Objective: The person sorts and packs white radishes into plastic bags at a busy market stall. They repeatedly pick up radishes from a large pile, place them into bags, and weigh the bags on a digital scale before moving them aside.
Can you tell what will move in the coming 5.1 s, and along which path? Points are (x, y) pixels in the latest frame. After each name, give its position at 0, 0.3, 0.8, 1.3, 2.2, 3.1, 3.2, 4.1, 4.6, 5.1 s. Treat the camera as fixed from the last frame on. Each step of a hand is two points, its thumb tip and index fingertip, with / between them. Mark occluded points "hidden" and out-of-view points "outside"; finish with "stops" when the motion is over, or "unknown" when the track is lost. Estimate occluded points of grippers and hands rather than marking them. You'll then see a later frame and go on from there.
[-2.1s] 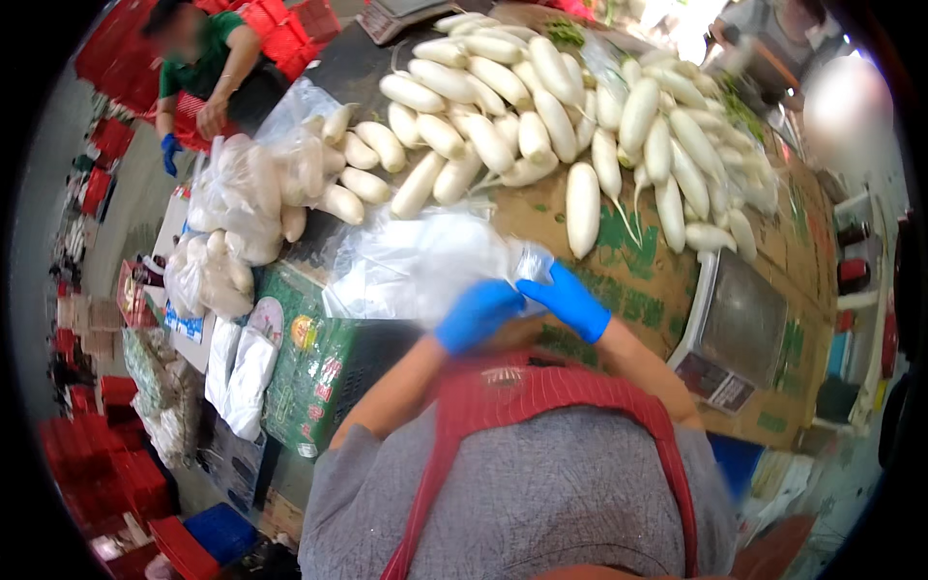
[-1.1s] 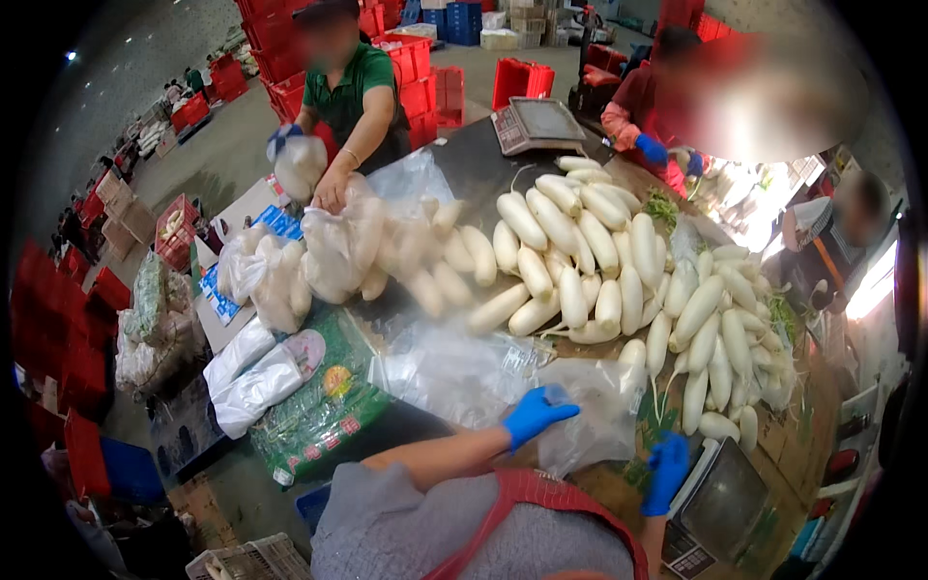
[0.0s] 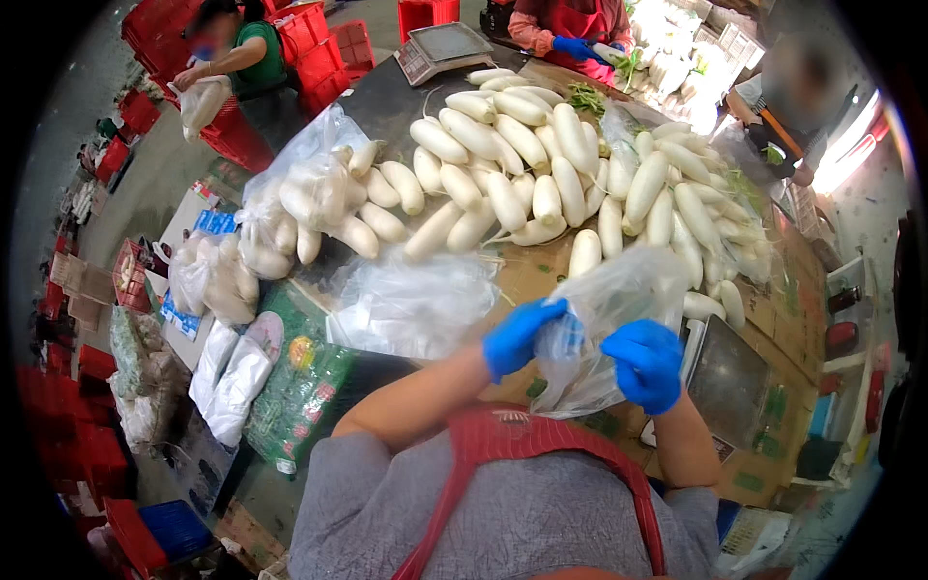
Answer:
clear plastic bag: (609, 326) (547, 359) (533, 326) (545, 331) (531, 351) (545, 325) (546, 321) (560, 332) (549, 351) (552, 344)
white radish: hidden hidden (553, 194) (561, 205) (538, 367) (560, 326) (560, 326) (560, 326) (564, 337) (568, 350)
thick white radish: hidden hidden hidden hidden hidden (591, 239) (557, 214) (625, 257) (534, 330) (535, 364)
left hand: (560, 302)/(572, 312) (486, 307)/(499, 310) (509, 301)/(522, 305) (499, 298)/(511, 300) (458, 296)/(460, 291) (495, 302)/(500, 296) (497, 295)/(503, 290) (495, 296)/(503, 302) (501, 303)/(509, 298) (460, 277)/(480, 280)
right hand: (610, 360)/(606, 342) (557, 345)/(555, 329) (516, 228)/(537, 206) (559, 235)/(568, 224) (559, 397)/(567, 366) (583, 262)/(592, 232) (562, 248)/(569, 208) (618, 282)/(595, 241) (546, 354)/(540, 309) (601, 367)/(616, 338)

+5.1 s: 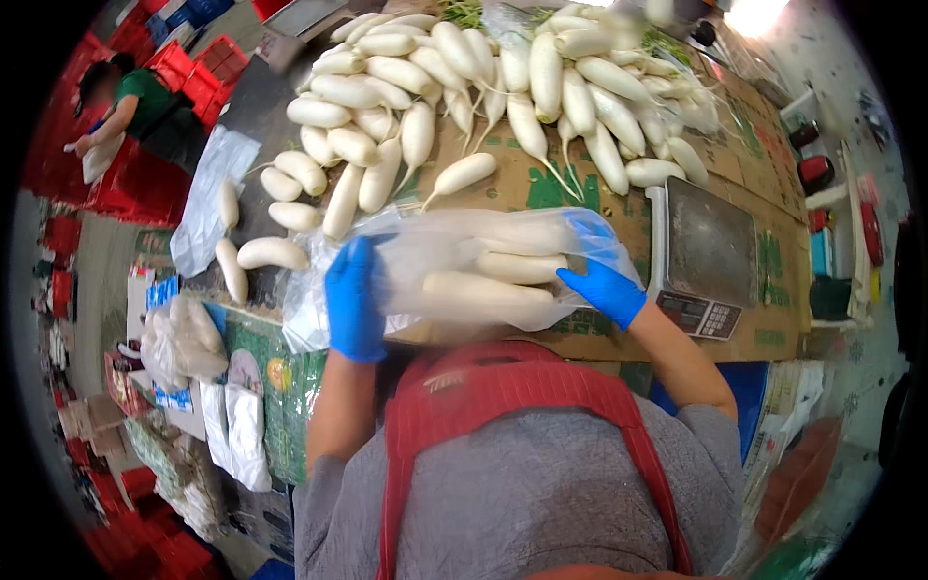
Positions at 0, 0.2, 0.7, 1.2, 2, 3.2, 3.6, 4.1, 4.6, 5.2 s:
clear plastic bag: (486, 273) (512, 251) (535, 232) (537, 211) (544, 239) (496, 236) (507, 253) (519, 252) (506, 255) (518, 230)
white radish: (519, 267) (529, 252) (551, 218) (551, 218) hidden hidden hidden hidden hidden hidden
thick white radish: (490, 294) (511, 261) (522, 231) (522, 231) (524, 241) hidden hidden hidden hidden hidden
long white radish: (545, 75) (545, 75) (545, 75) (564, 90) (545, 204) hidden hidden hidden hidden hidden
plump white radish: hidden hidden hidden hidden hidden (371, 119) (678, 242) (512, 260) hidden hidden
small white radish with a long root: (464, 173) (464, 173) (464, 173) (464, 173) (464, 173) (464, 173) (464, 173) (464, 173) (460, 178) (549, 257)
left hand: (364, 242)/(389, 235) (367, 231)/(391, 226) (441, 241)/(443, 245) (436, 225)/(445, 225) (436, 251)/(448, 246) (359, 161)/(356, 133) (393, 249)/(401, 241) (429, 258)/(441, 245) (441, 258)/(451, 250) (448, 226)/(462, 213)
right hand: (563, 272)/(568, 235) (582, 281)/(586, 221) (557, 102)/(564, 94) (581, 92)/(571, 88) (598, 288)/(588, 278) (515, 202)/(505, 131) (622, 267)/(616, 199) (540, 267)/(525, 249) (471, 184)/(457, 166) (560, 278)/(511, 240)

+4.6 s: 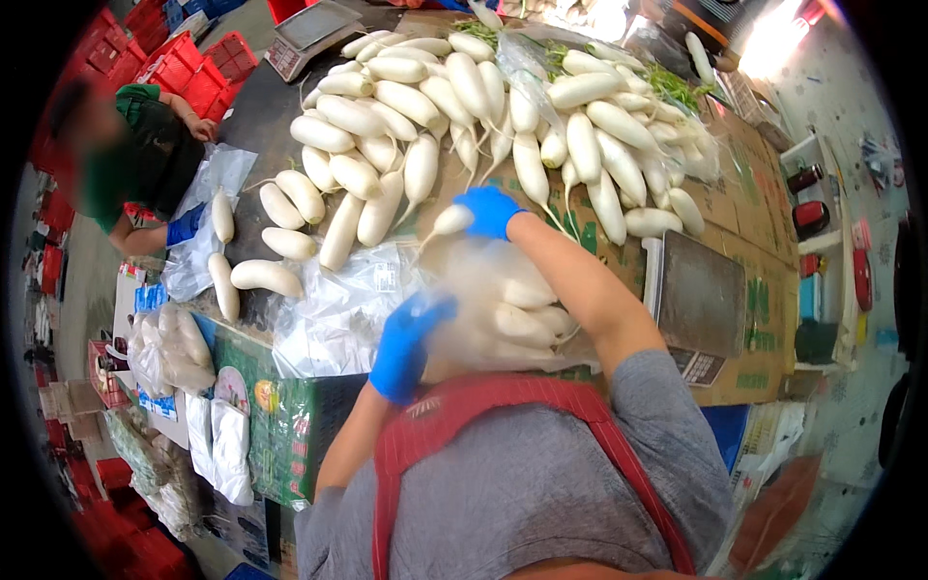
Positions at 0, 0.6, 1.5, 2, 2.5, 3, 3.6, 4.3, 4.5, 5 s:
clear plastic bag: (500, 307) (515, 285) (556, 320) (710, 306) (710, 290) (707, 288) (713, 290) (710, 294) (706, 289) (711, 285)
small white radish with a long root: (458, 217) (544, 318) hidden hidden hidden hidden hidden hidden hidden hidden
left hand: (438, 311)/(447, 301) (447, 281)/(460, 265) (425, 253)/(474, 250) (784, 213)/(789, 237) (687, 207)/(697, 218) (644, 230)/(652, 238) (637, 240)/(645, 251) (694, 287)/(685, 259) (678, 276)/(678, 252) (487, 267)/(501, 264)
right hand: (469, 224)/(456, 204) (553, 338)/(508, 299) (662, 265)/(654, 257) (806, 270)/(800, 259) (770, 272)/(765, 266) (742, 298)/(740, 285) (745, 313)/(737, 306) (718, 261)/(717, 248) (723, 248)/(719, 237) (725, 291)/(731, 273)

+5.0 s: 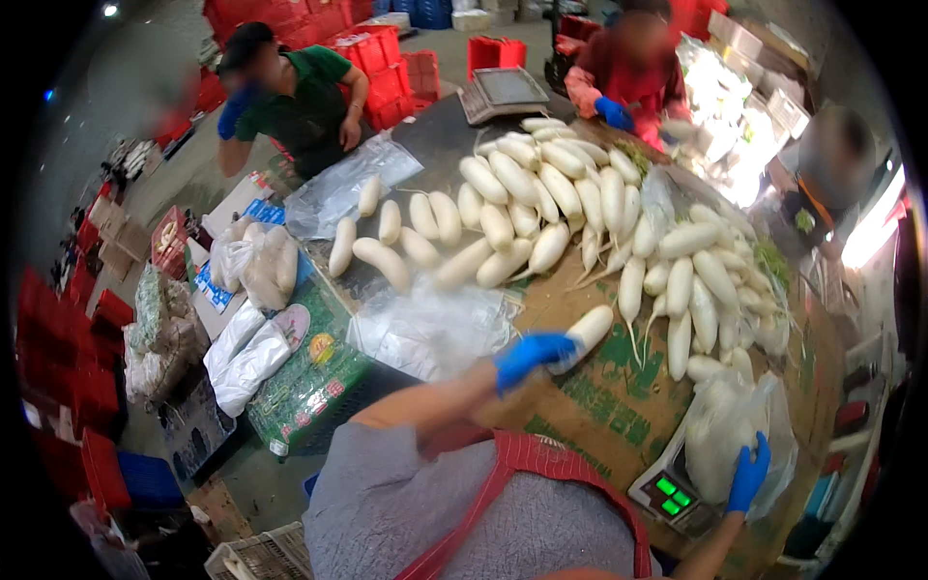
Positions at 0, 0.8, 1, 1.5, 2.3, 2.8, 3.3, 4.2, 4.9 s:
clear plastic bag: (737, 438) (740, 436) (745, 440) (742, 442) (732, 442) (732, 442) (737, 442) (581, 435) (565, 410)
short white radish: hidden hidden hidden hidden (548, 339) (752, 435) (750, 433) hidden hidden
left hand: (565, 341)/(575, 345) (711, 417)/(724, 367) (744, 404)/(746, 401) (722, 410)/(732, 410) (536, 340)/(550, 348) (619, 289)/(638, 302) (749, 408)/(748, 387) (662, 392)/(661, 402) (588, 377)/(581, 367)
right hand: (747, 448)/(758, 433) (738, 456)/(740, 452) (759, 424)/(759, 419) (749, 452)/(750, 457) (657, 448)/(666, 425) (720, 509)/(722, 498) (769, 497)/(795, 504) (729, 420)/(705, 386) (613, 422)/(605, 409)

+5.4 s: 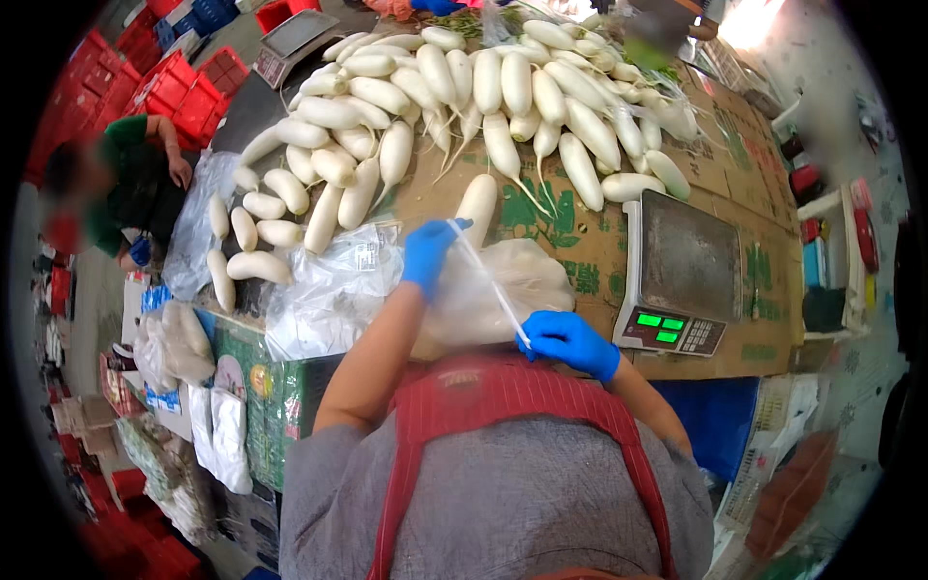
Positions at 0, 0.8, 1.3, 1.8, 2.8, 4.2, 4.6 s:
clear plastic bag: (496, 297) (503, 300) (497, 308) (500, 304) (178, 298) (189, 303) (189, 303)
clear plastic bag: hidden hidden hidden hidden hidden (446, 240) (579, 240)
long smooth white radish: (476, 210) (476, 210) (476, 210) (476, 210) (472, 215) (480, 132) (480, 132)
left hand: (455, 226)/(463, 226) (442, 221)/(456, 221) (498, 275)/(496, 265) (507, 297)/(514, 271) (168, 275)/(170, 273) (475, 278)/(489, 260) (482, 257)/(493, 244)
right hand: (533, 342)/(531, 349) (568, 355)/(548, 343) (528, 286)/(520, 279) (548, 327)/(546, 335) (446, 241)/(464, 206) (514, 243)/(498, 235) (662, 251)/(647, 239)

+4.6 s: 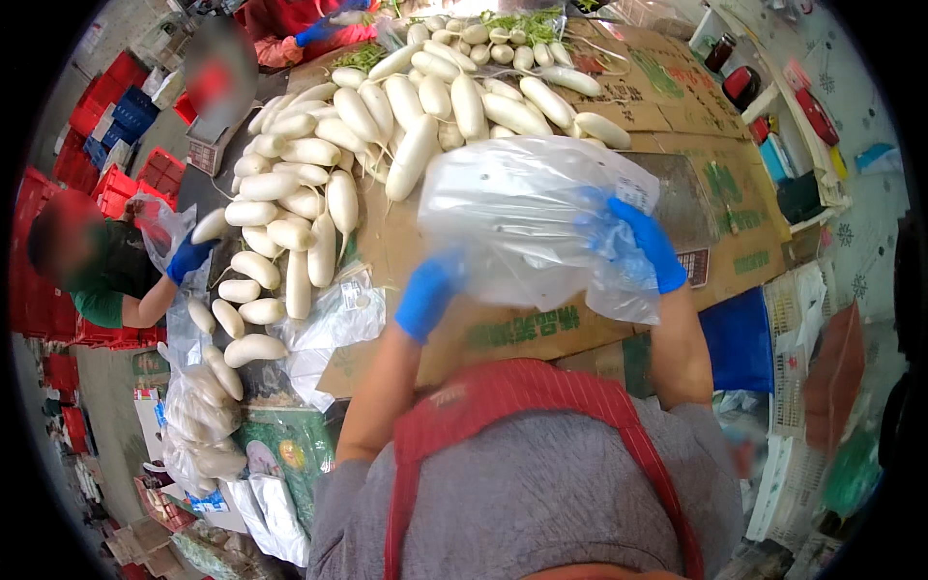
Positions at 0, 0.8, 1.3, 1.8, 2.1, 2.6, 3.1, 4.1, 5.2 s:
clear plastic bag: (536, 225) (527, 240) (486, 253) (489, 239) (523, 244) (512, 297) (499, 292) (506, 280) (496, 270)
white radish: hidden hidden hidden hidden hidden hidden (407, 164) (503, 279) (503, 279)
white radish: (516, 116) (516, 116) (516, 116) (516, 116) (516, 116) (516, 116) (516, 116) (522, 128) (501, 244)
left hand: (452, 272)/(459, 257) (455, 294)/(458, 293) (390, 282)/(385, 289) (470, 260)/(442, 212) (468, 248)/(480, 245) (421, 286)/(438, 279) (423, 278)/(435, 274) (416, 270)/(428, 265) (416, 251)/(432, 248)
right hand: (619, 206)/(601, 200) (599, 181)/(596, 165) (576, 218)/(570, 224) (510, 254)/(514, 247) (510, 221)/(494, 202) (451, 218)/(444, 213) (424, 185)/(429, 171) (519, 131)/(526, 133) (523, 180)/(532, 155)

